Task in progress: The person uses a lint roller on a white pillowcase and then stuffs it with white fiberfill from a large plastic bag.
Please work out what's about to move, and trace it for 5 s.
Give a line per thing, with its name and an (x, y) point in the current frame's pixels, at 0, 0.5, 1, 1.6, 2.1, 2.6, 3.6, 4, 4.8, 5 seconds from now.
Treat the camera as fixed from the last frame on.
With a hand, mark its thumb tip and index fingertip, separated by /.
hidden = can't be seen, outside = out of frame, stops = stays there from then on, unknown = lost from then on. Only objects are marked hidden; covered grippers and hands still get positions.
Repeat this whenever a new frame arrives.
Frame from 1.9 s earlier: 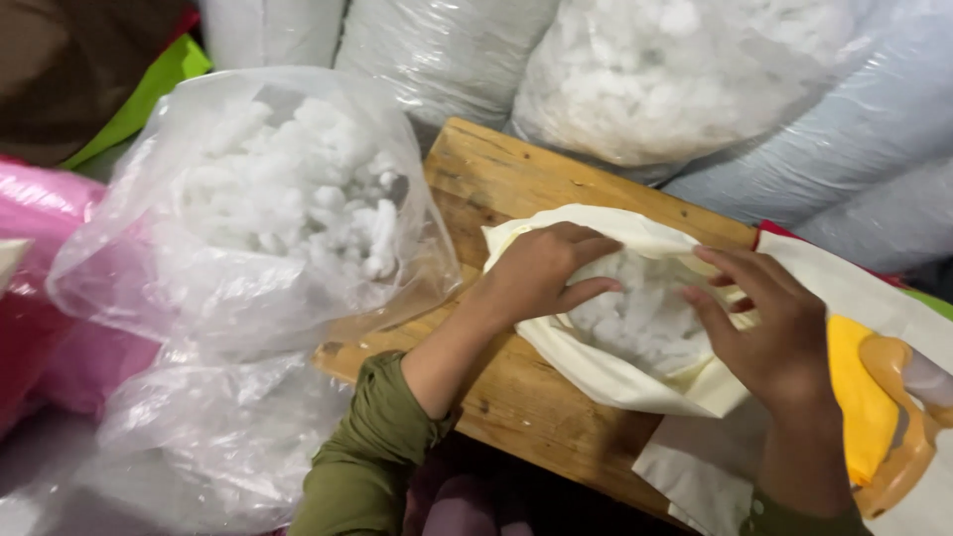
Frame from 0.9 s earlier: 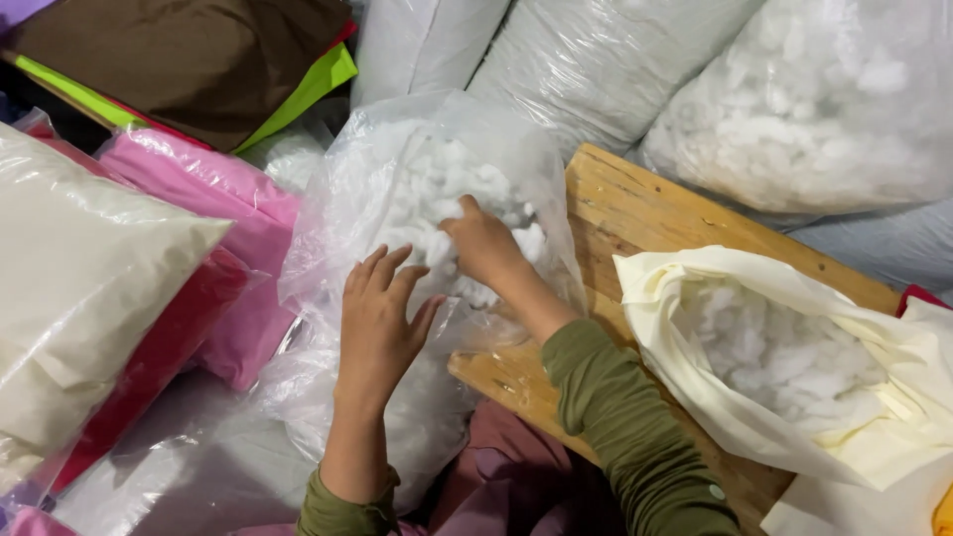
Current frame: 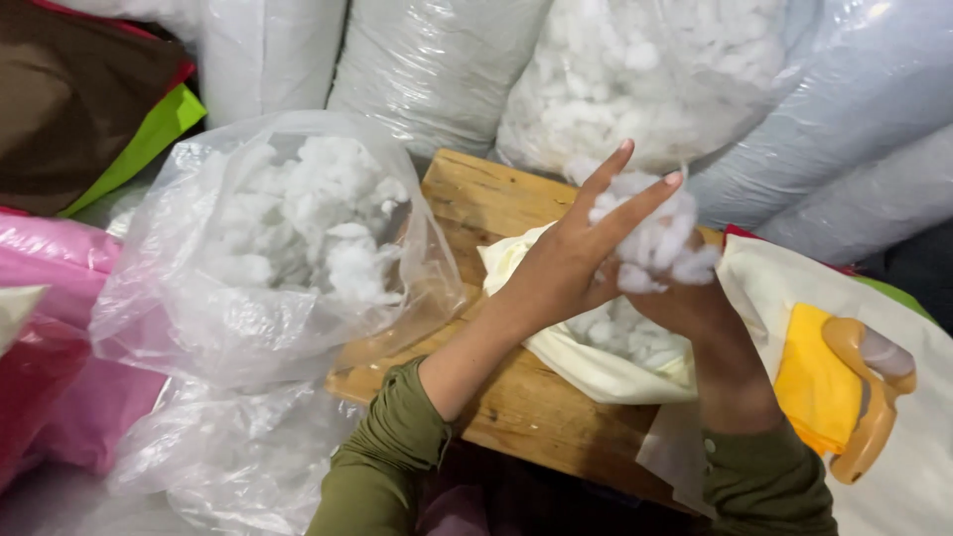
cream fabric pillowcase: (603, 335) (603, 335) (603, 335) (603, 335) (603, 335) (603, 335) (603, 335) (603, 335) (603, 335) (632, 294)
handful of white fiberfill: (655, 235) (641, 254) (610, 246) (601, 250) (627, 274) (622, 279) (596, 291) (628, 292) hidden hidden
left hand: (603, 267)/(661, 188) (615, 273)/(641, 232) (598, 240)/(593, 241) (597, 242)/(596, 205) (630, 279)/(626, 251) (627, 281)/(623, 254) (578, 272)/(580, 263) (608, 301)/(604, 275) (600, 249)/(595, 212) (560, 259)/(521, 219)
right hand: (590, 261)/(588, 226) (643, 279)/(647, 260) (667, 295)/(663, 292) (623, 315)/(621, 300) (636, 281)/(634, 279) (657, 320)/(651, 297) (605, 302)/(603, 277) (655, 305)/(636, 289) (656, 277)/(646, 254) (729, 305)/(745, 273)

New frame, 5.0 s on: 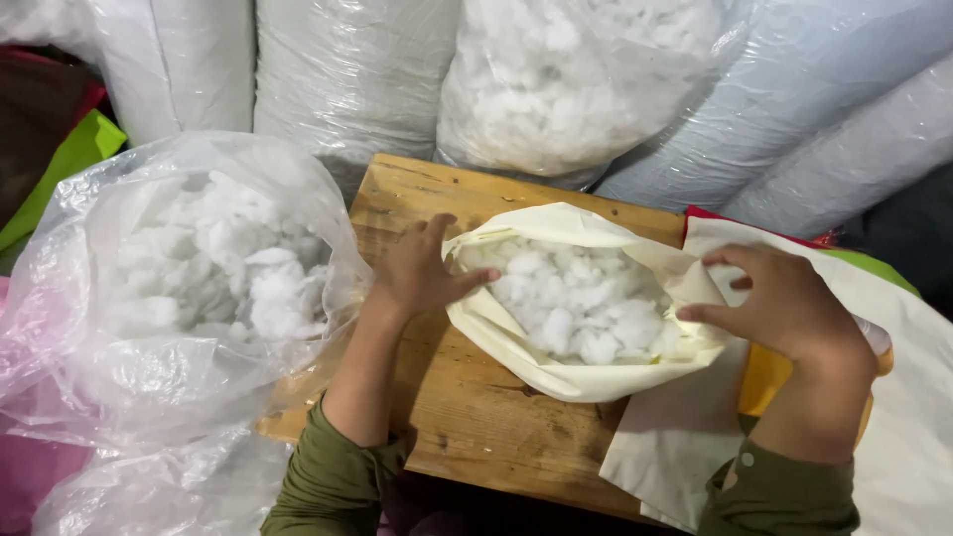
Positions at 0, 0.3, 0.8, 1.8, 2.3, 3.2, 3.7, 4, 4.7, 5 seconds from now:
cream fabric pillowcase: (581, 304) (593, 289) (581, 305) (562, 308) (561, 323) stops
handful of white fiberfill: hidden hidden hidden (271, 296) (271, 296) (239, 275) (287, 247) (573, 259) (514, 238) (544, 264)
left hand: (497, 274)/(457, 231) (500, 254)/(485, 228) (461, 224)/(463, 224) (477, 233)/(451, 193) (285, 358)/(262, 341) (275, 355)/(159, 293) (349, 285)/(271, 218) (553, 293)/(558, 252) (533, 279)/(531, 243) (560, 310)/(546, 253)
right hand: (682, 310)/(700, 272) (724, 250)/(709, 266) (735, 285)/(739, 264) (544, 330)/(534, 301) (287, 356)/(261, 329) (242, 284)/(215, 267) (289, 304)/(301, 285) (549, 301)/(571, 288) (629, 288)/(617, 262) (591, 288)/(585, 278)

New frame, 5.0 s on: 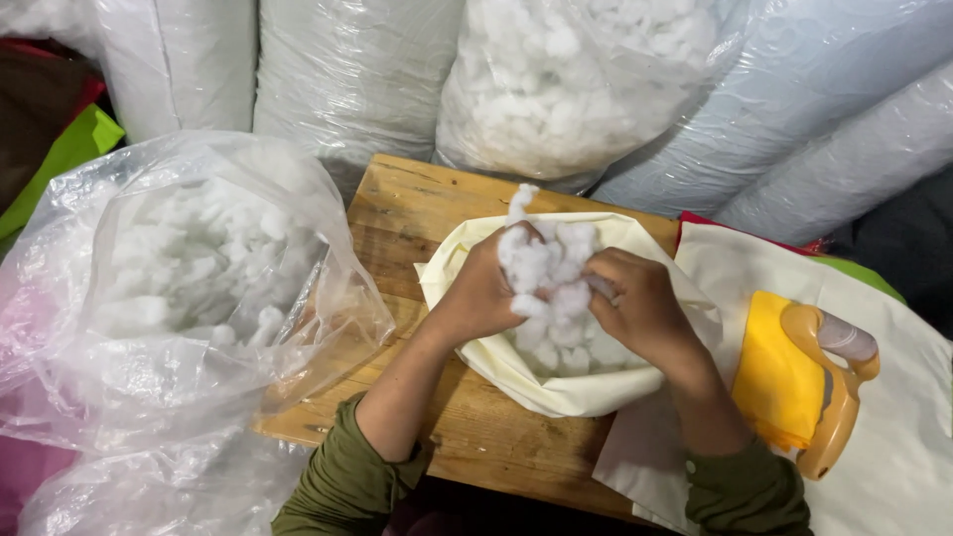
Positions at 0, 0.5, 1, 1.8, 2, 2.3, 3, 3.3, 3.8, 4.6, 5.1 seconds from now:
handful of white fiberfill: (542, 265) (525, 246) (567, 276) (536, 258) (554, 280) (513, 253) (512, 259) (541, 267) (557, 282) (542, 288) (543, 298)
left hand: (558, 309)/(545, 253) (536, 280)/(513, 239) (562, 306)/(553, 268) (555, 302)/(536, 254) (560, 315)/(562, 274) (542, 294)/(540, 255) (527, 297)/(519, 253) (545, 302)/(572, 236) (558, 310)/(547, 259) (530, 281)/(562, 266) (537, 309)/(556, 268)
right hand: (587, 290)/(582, 279) (625, 298)/(624, 263) (608, 303)/(614, 293) (595, 314)/(594, 275) (592, 306)/(581, 274) (626, 323)/(605, 301) (633, 291)/(640, 292) (604, 325)/(593, 300) (565, 312)/(565, 274) (566, 298)/(558, 284) (553, 313)/(541, 289)

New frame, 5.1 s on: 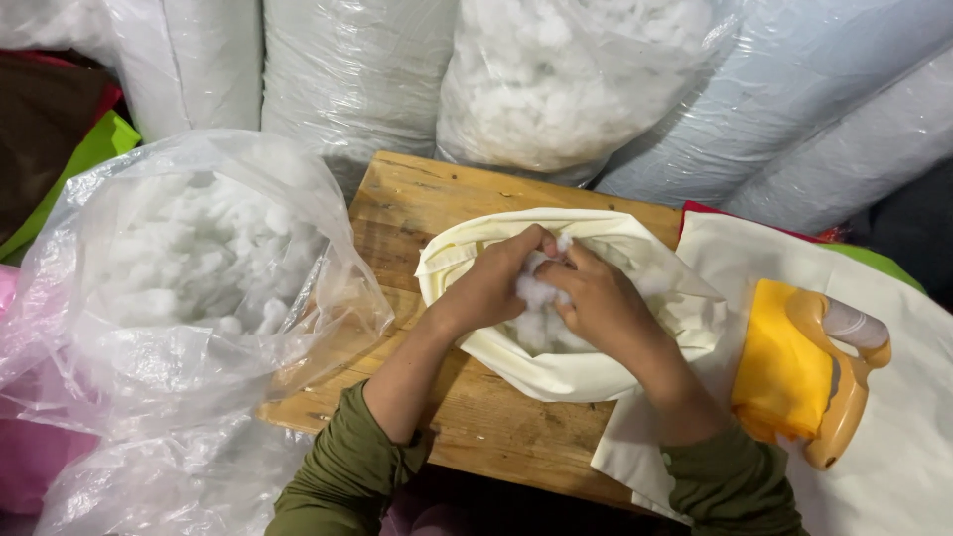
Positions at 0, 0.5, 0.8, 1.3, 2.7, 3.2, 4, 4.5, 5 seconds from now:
cream fabric pillowcase: (563, 307) (563, 307) (561, 303) (564, 294) (584, 311) (554, 342) (549, 331) (555, 312) (539, 325)
handful of white fiberfill: (542, 286) (585, 282) (560, 285) (563, 276) hidden hidden hidden hidden hidden
left hand: (535, 296)/(553, 255) (577, 318)/(594, 257) (517, 279)/(516, 258) (540, 289)/(545, 267) (393, 229)/(411, 221) (434, 279)/(438, 262) (450, 271)/(459, 254) (492, 315)/(502, 256) (520, 345)/(530, 290)
right hand: (552, 301)/(540, 277) (609, 310)/(602, 291) (612, 310)/(600, 295) (576, 308)/(564, 295) (770, 292)/(788, 275) (701, 309)/(702, 324) (689, 254)/(678, 251) (604, 340)/(581, 278) (551, 349)/(543, 288)

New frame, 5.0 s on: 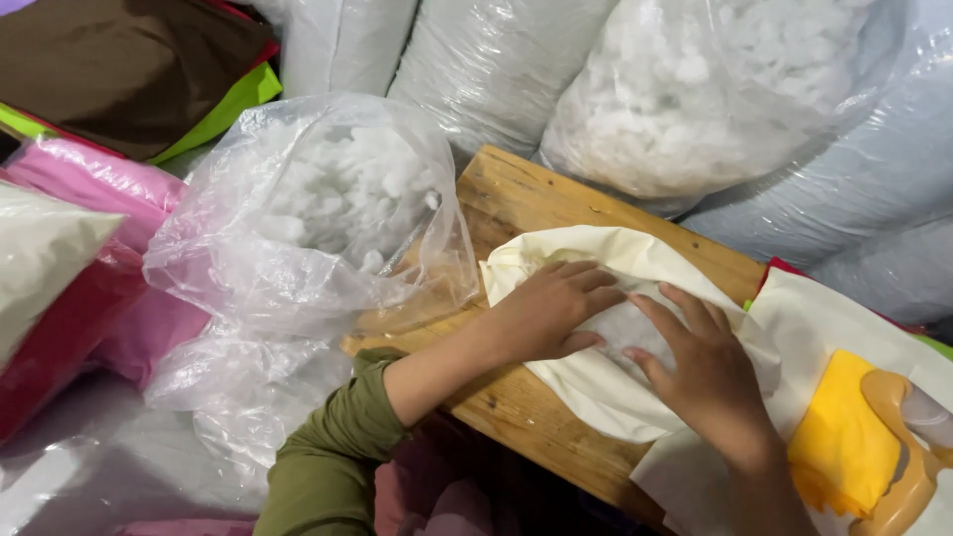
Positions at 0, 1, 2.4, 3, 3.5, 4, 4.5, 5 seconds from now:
handful of white fiberfill: hidden hidden (607, 250) (655, 244) (602, 233) (615, 270) (634, 253) (581, 210)
left hand: (599, 344)/(620, 298) (329, 189)/(328, 167) (460, 294)/(467, 207) (676, 266)/(676, 222) (620, 241)/(613, 210) (600, 285)/(620, 265) (647, 266)/(648, 230) (627, 228)/(622, 196)
right hand: (624, 356)/(631, 299) (354, 219)/(367, 171) (603, 246)/(619, 213) (662, 289)/(690, 243) (703, 323)/(697, 317) (632, 327)/(630, 288) (664, 270)/(671, 251) (700, 273)/(688, 282)

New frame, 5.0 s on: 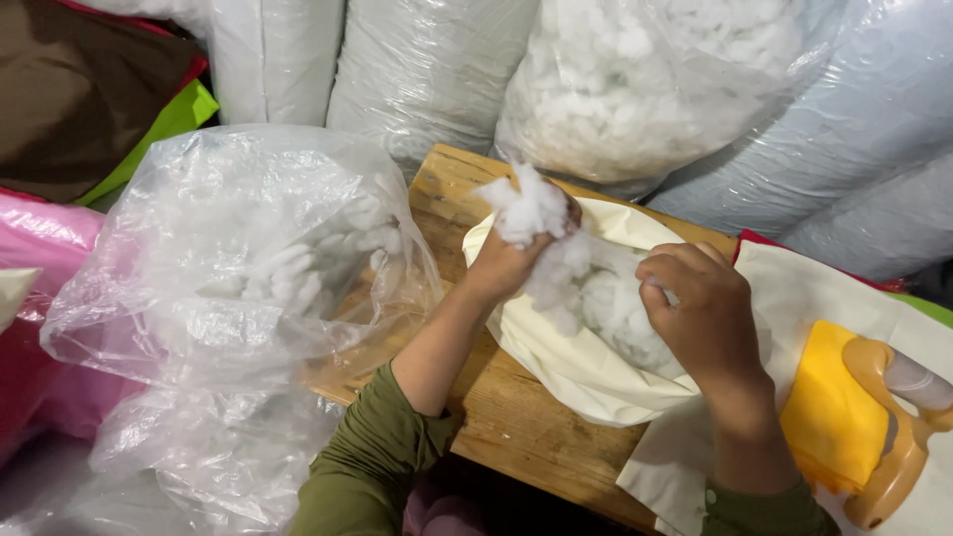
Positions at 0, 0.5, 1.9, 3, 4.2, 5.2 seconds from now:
handful of white fiberfill: (529, 211) (560, 231) (546, 218) (565, 220) (568, 256) (570, 291)
left hand: (577, 226)/(570, 191) (594, 240)/(589, 211) (567, 236)/(582, 210) (587, 238)/(608, 226) (577, 273)/(598, 219) (553, 304)/(571, 244)
right hand: (656, 268)/(645, 279) (584, 295)/(590, 285) (588, 311)/(584, 303) (670, 293)/(676, 295) (666, 307)/(662, 273) (599, 365)/(572, 333)

